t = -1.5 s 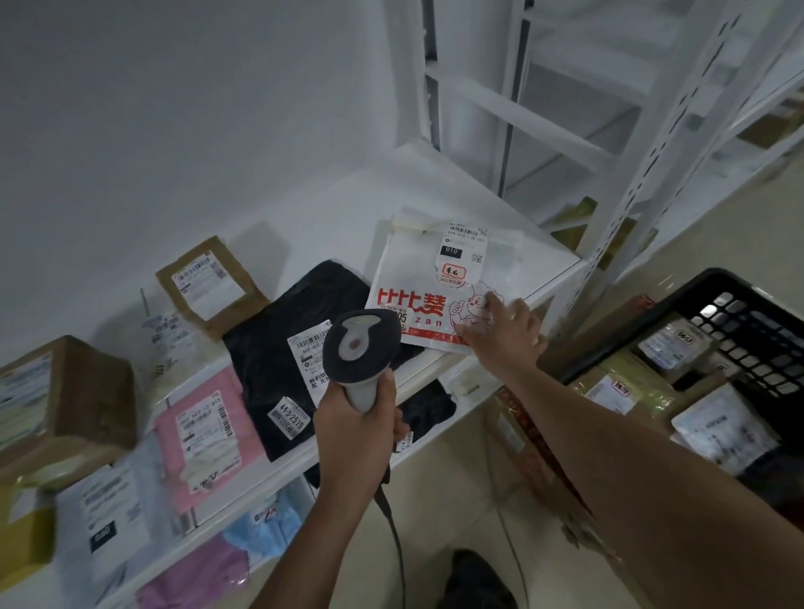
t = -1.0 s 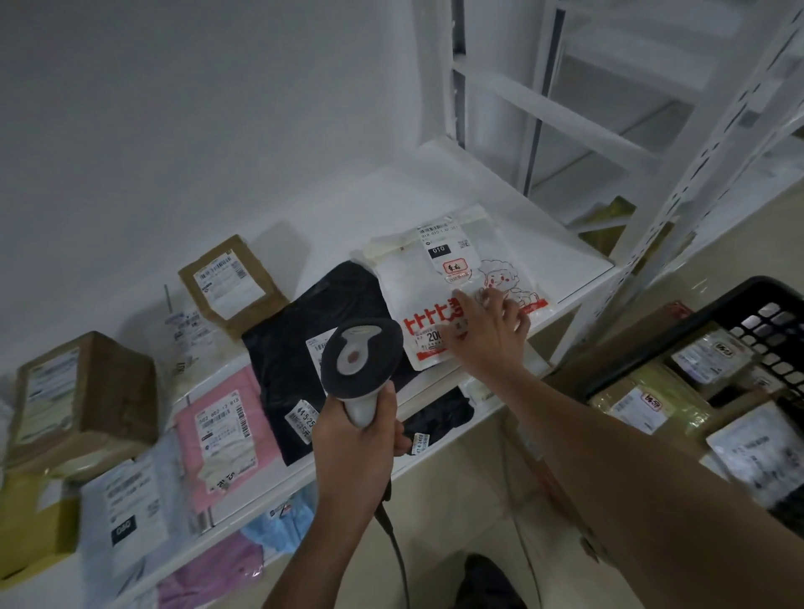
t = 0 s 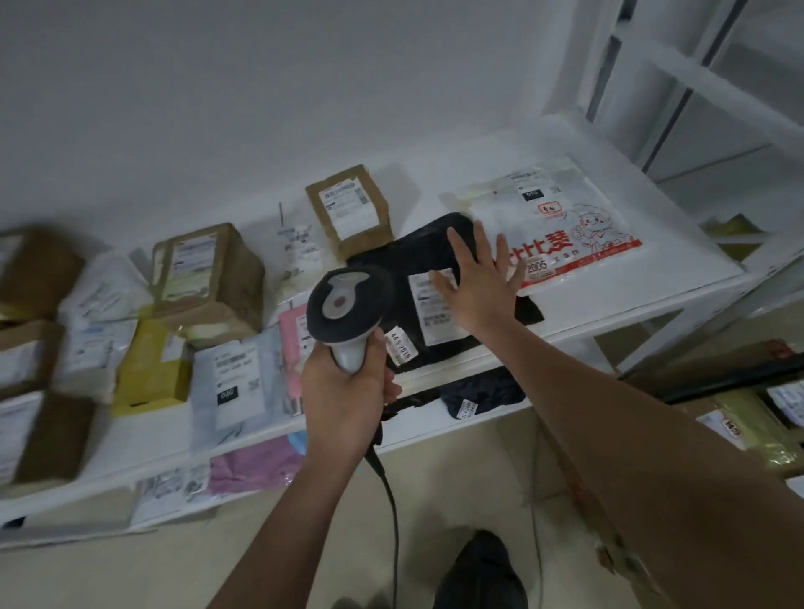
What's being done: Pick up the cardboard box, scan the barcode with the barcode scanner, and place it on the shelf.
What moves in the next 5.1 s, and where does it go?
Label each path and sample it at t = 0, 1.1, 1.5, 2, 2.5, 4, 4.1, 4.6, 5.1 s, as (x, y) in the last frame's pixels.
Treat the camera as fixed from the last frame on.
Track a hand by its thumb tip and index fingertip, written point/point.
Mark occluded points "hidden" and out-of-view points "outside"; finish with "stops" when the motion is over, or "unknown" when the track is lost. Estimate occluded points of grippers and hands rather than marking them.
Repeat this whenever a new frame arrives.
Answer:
handheld barcode scanner: (349, 318) outside outside outside outside outside outside outside outside
left hand: (372, 327)/(374, 353) outside outside outside outside outside outside outside outside
right hand: (433, 268)/(454, 227) outside outside outside outside outside outside outside outside

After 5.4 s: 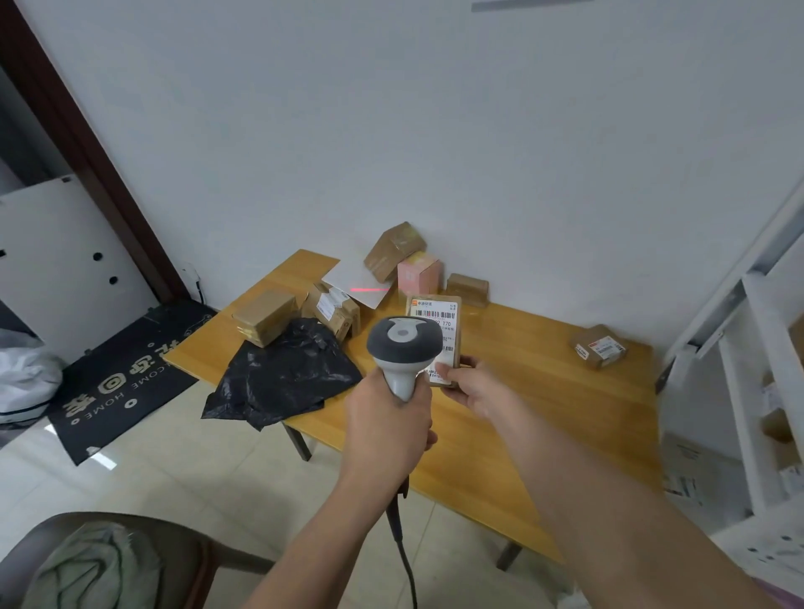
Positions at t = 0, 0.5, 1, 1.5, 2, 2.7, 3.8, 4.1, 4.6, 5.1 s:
handheld barcode scanner: (403, 353) (439, 353) (475, 351) (503, 363) (537, 423) outside outside outside outside outside
flat cardboard box with large white label: (435, 339) (458, 341) (479, 344) (494, 357) (516, 390) outside outside outside outside outside
left hand: (421, 371)/(421, 391) (459, 370)/(450, 381) (492, 371)/(486, 384) (523, 379)/(517, 399) (560, 444)/(554, 464) outside outside outside outside outside
right hand: (433, 369)/(447, 359) (458, 370)/(470, 362) (480, 374)/(490, 365) (498, 387)/(507, 377) (521, 421)/(530, 408) outside outside outside outside outside

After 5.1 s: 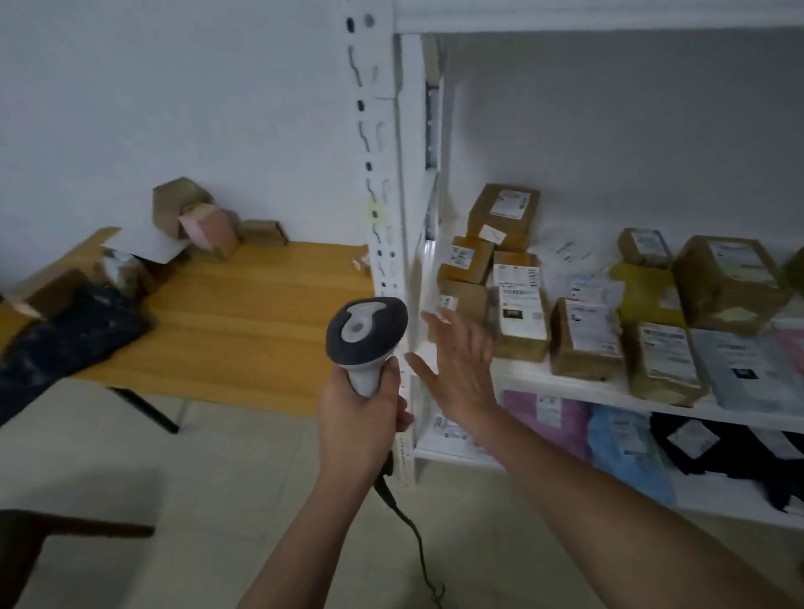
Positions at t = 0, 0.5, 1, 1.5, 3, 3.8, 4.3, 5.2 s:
handheld barcode scanner: (366, 343) outside (29, 242) (138, 214) (136, 239) (139, 230) (94, 253) (94, 261)
small cardboard box with red-marked label: (263, 232) (263, 232) (263, 232) (263, 232) (244, 275) (237, 281) (208, 273) (195, 270)
left hand: (389, 359)/(388, 381) (8, 356)/(23, 379) (49, 243)/(58, 260) (147, 217)/(148, 228) (145, 243)/(146, 254) (149, 235)/(150, 245) (109, 261)/(111, 271) (109, 269)/(117, 290)
right hand: (408, 351)/(423, 315) (159, 345)/(180, 317) (163, 261)/(181, 250) (238, 233)/(255, 221) (231, 275)/(245, 247) (238, 272)/(247, 266) (206, 271)/(211, 269) (195, 271)/(204, 264)

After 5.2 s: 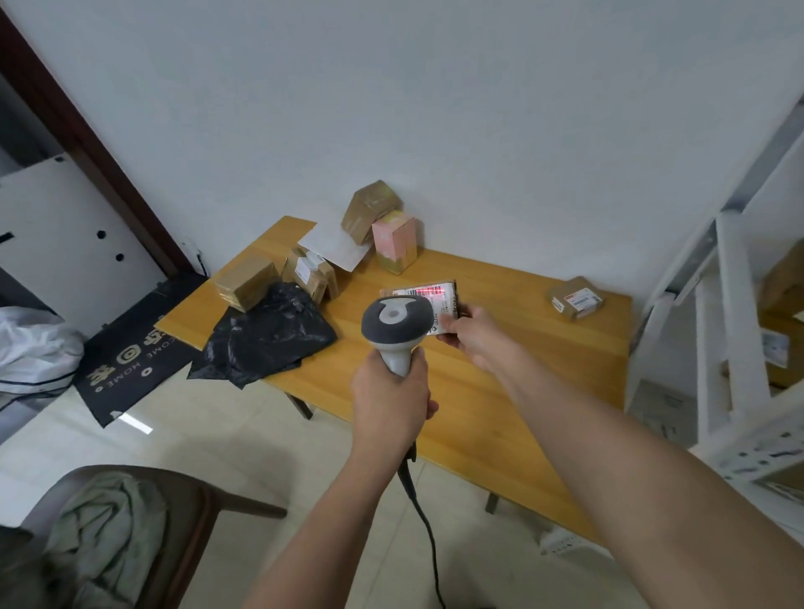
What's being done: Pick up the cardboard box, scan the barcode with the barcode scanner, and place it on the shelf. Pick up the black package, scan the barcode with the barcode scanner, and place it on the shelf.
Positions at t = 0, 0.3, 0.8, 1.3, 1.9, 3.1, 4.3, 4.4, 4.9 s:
handheld barcode scanner: (397, 331) (426, 336) (449, 337) (462, 363) (625, 521) hidden hidden hidden outside
small cardboard box with red-marked label: (425, 309) (437, 309) (442, 312) (458, 335) (622, 494) hidden outside outside outside
left hand: (416, 347)/(416, 371) (446, 352)/(446, 375) (471, 353)/(472, 380) (487, 380)/(482, 403) (669, 563)/outside unknown
right hand: (439, 320)/(443, 308) (455, 321)/(458, 308) (463, 325)/(462, 314) (475, 345)/(475, 338) (648, 522)/(642, 506) unknown

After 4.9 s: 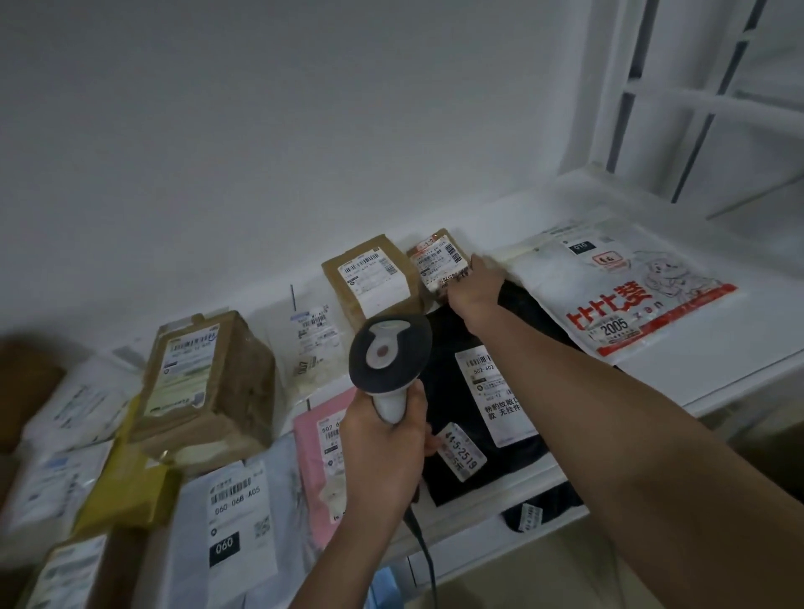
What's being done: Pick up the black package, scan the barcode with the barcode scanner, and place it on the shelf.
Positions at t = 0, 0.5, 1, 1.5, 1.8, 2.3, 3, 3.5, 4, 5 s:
handheld barcode scanner: (389, 367) (319, 404) outside hidden hidden hidden outside outside outside outside
left hand: (413, 379)/(413, 404) (350, 426)/(368, 461) outside unknown
right hand: (456, 282)/(461, 275) (407, 282)/(439, 240) (1, 482)/(38, 409) unknown

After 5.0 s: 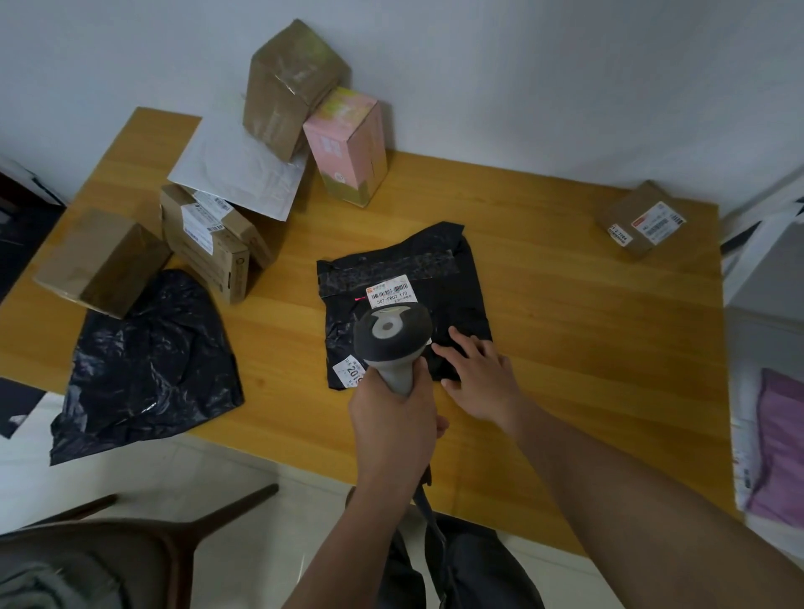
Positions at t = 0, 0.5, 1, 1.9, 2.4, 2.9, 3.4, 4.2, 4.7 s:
handheld barcode scanner: (392, 347) (390, 349) (383, 375) outside outside outside outside outside outside
black plastic package with white label: (402, 308) (402, 308) (402, 308) outside outside outside outside outside outside
left hand: (421, 356)/(425, 387) (421, 357)/(426, 385) (416, 382)/(422, 416) outside outside outside outside outside outside
right hand: (443, 376)/(434, 340) (442, 378)/(433, 341) (452, 345)/(489, 328) outside/(654, 564) outside outside outside outside outside

